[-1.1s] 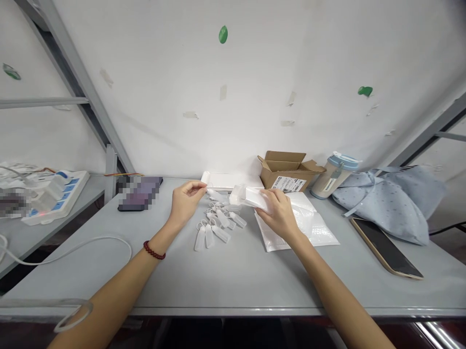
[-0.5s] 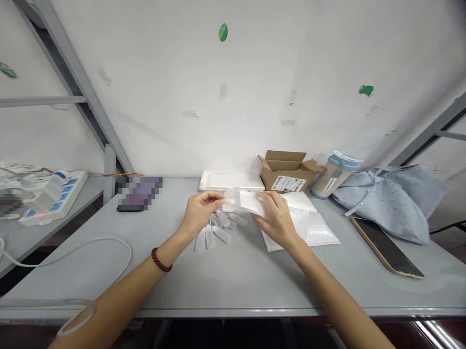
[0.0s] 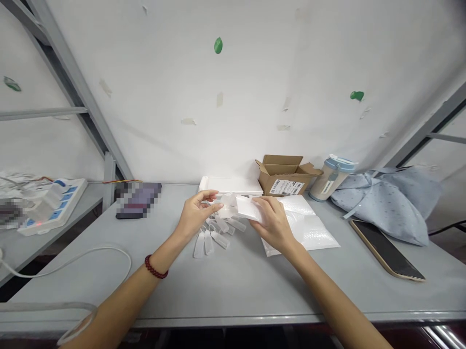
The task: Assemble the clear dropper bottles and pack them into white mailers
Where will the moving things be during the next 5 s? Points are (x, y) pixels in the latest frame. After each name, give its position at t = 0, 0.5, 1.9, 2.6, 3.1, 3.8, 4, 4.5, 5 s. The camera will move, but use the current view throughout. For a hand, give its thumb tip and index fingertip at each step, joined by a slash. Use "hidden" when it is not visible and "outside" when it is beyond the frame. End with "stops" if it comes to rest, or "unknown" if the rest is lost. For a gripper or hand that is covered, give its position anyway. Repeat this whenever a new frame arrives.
white mailer pack: (250, 208) (242, 218) (249, 222) (316, 225) (312, 227) stops
flat white mailer with end flap: (230, 184) (230, 184) (230, 184) (230, 184) (230, 184) (233, 184) (232, 185) (232, 204) (247, 195)
left hand: (223, 204)/(220, 195) (234, 221)/(228, 220) (234, 221)/(246, 218) (276, 224)/(266, 222) (258, 223)/(256, 213) (228, 192)/(230, 193) (227, 188)/(229, 191) (233, 216)/(240, 219) (212, 195)/(212, 188)
right hand: (252, 216)/(251, 201) (247, 224)/(243, 208) (254, 216)/(242, 215) (267, 208)/(268, 214) (268, 213)/(270, 216) (266, 207)/(268, 210) (265, 206)/(265, 199) (258, 211)/(245, 198) (268, 208)/(251, 195)

